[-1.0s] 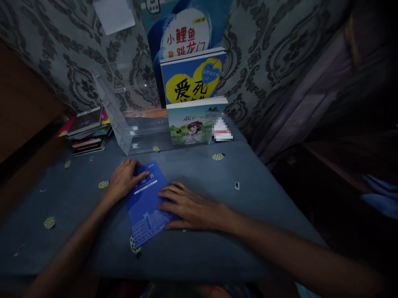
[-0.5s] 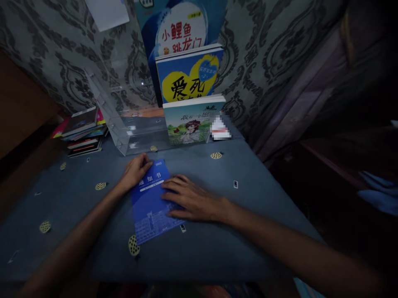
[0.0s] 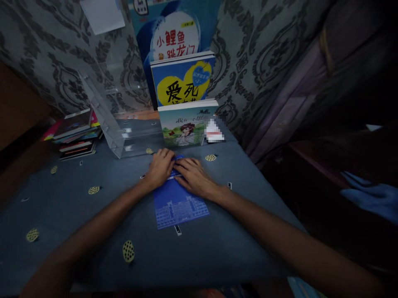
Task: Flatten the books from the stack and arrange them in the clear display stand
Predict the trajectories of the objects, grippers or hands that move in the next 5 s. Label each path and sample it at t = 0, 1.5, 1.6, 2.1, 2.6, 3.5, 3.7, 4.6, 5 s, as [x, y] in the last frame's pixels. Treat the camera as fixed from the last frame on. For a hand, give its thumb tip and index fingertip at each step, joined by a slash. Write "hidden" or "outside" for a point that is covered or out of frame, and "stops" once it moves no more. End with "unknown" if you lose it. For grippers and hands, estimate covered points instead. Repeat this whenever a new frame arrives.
left hand: [172, 161]/[176, 160] [163, 174]/[164, 166] [163, 174]/[165, 166] [162, 176]/[170, 164] [180, 180]/[188, 169] [192, 228]/[206, 217] [178, 202]/[189, 192] [150, 203]/[161, 198] [156, 229]/[171, 226]
right hand: [175, 176]/[171, 170] [176, 171]/[174, 160] [177, 171]/[175, 160] [183, 166]/[176, 158] [189, 162]/[178, 155] [182, 170]/[178, 155] [182, 170]/[177, 155] [181, 170]/[175, 160] [179, 170]/[174, 158]

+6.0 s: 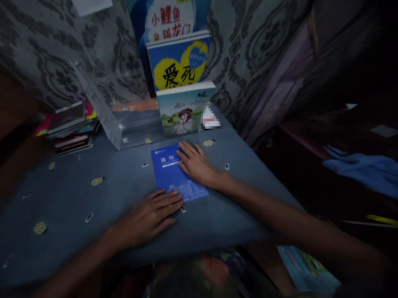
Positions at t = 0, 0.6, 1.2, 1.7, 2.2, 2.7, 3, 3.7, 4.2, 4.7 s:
blue booklet with white lettering: [177, 172] [176, 176] [176, 175] [176, 162] [173, 163] [173, 167] [178, 170] stops
left hand: [175, 220]/[187, 205] [163, 153]/[160, 148] [158, 154]/[159, 150] [159, 148]/[162, 154] [152, 173]/[168, 160] [160, 165]/[170, 159] [184, 159]/[189, 151] [170, 157]/[171, 148] [160, 160]/[161, 151] [166, 198]/[169, 191]
right hand: [179, 163]/[174, 153] [174, 182]/[166, 170] [183, 167]/[182, 144] [198, 147]/[195, 151] [192, 168]/[179, 168] [192, 171]/[182, 171] [194, 168]/[187, 171] [194, 167]/[187, 170] [188, 160]/[178, 155] [180, 156]/[175, 146]

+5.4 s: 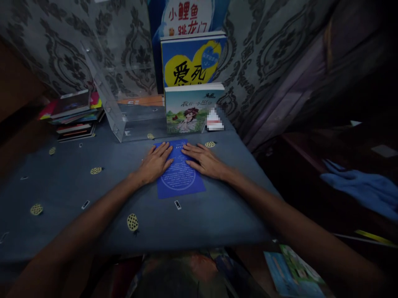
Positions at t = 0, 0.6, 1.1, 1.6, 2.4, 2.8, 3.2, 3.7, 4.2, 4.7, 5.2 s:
blue booklet with white lettering: [178, 168] [178, 168] [178, 168] [176, 163] [160, 138] [181, 118] [189, 98] [191, 93] [187, 109] stops
left hand: [172, 159]/[173, 148] [177, 176]/[182, 161] [170, 201]/[183, 178] [164, 188]/[180, 179] [153, 147]/[151, 147] [167, 125]/[167, 118] [171, 98]/[170, 91] [169, 93]/[169, 84] [166, 110]/[169, 105] [167, 119]/[164, 113] [169, 119]/[164, 112]
right hand: [185, 162]/[179, 151] [199, 194]/[187, 186] [196, 198]/[186, 178] [197, 197]/[185, 174] [183, 140]/[176, 139] [204, 119]/[197, 118] [214, 95]/[208, 98] [215, 90]/[210, 94] [206, 108]/[205, 112] [204, 111]/[205, 113] [206, 111]/[202, 103]

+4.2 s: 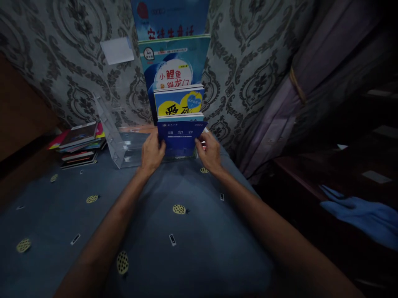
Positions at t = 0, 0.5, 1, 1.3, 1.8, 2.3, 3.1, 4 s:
left hand: [161, 141]/[164, 136] [163, 148]/[160, 142] [164, 147]/[160, 141] [164, 147]/[160, 141] [164, 147]/[161, 142] [164, 148]/[160, 142] [164, 150]/[159, 143] [158, 152]/[158, 143]
right hand: [196, 139]/[196, 142] [195, 141]/[196, 142] [197, 141]/[193, 134] [196, 143]/[194, 132] [195, 144]/[194, 131] [196, 144]/[194, 131] [197, 146]/[194, 133] [198, 149]/[195, 136]

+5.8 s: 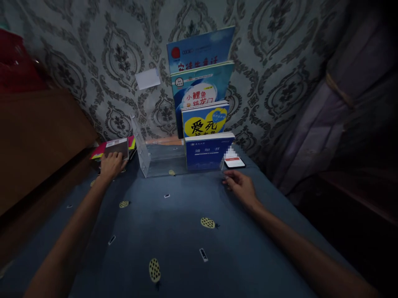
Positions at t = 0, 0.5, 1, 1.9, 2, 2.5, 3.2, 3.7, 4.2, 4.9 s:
dark brown book with barcode label: [116, 151] [115, 157] [118, 174] [122, 201] [121, 205] [132, 222] [189, 219] [209, 218] stops
left hand: [125, 160]/[121, 156] [123, 165]/[125, 154] [121, 188]/[128, 174] [127, 179]/[128, 176] [127, 182]/[128, 178] [135, 196]/[137, 188] [177, 192]/[181, 184] [185, 190]/[189, 182] [188, 191]/[193, 186] [206, 190]/[216, 186]
right hand: [222, 176]/[222, 174] [222, 178]/[221, 176] [222, 178]/[221, 177] [221, 179]/[219, 178] [220, 180]/[218, 178] [218, 183]/[213, 181] [212, 187]/[205, 186] [207, 194]/[200, 192] [215, 186]/[207, 185] [218, 180]/[210, 178]

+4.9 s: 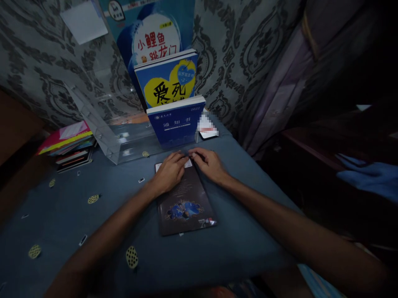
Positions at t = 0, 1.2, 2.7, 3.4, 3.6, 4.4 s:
dark brown book with barcode label: [183, 195] [183, 195] [183, 195] [183, 195] [183, 195] [177, 179]
left hand: [182, 166]/[191, 159] [185, 170]/[194, 164] [194, 190]/[200, 181] [201, 210]/[210, 199] [205, 234]/[217, 209] [199, 201]/[206, 185]
right hand: [192, 154]/[185, 153] [190, 156]/[184, 157] [193, 162]/[188, 166] [193, 163]/[187, 165] stops

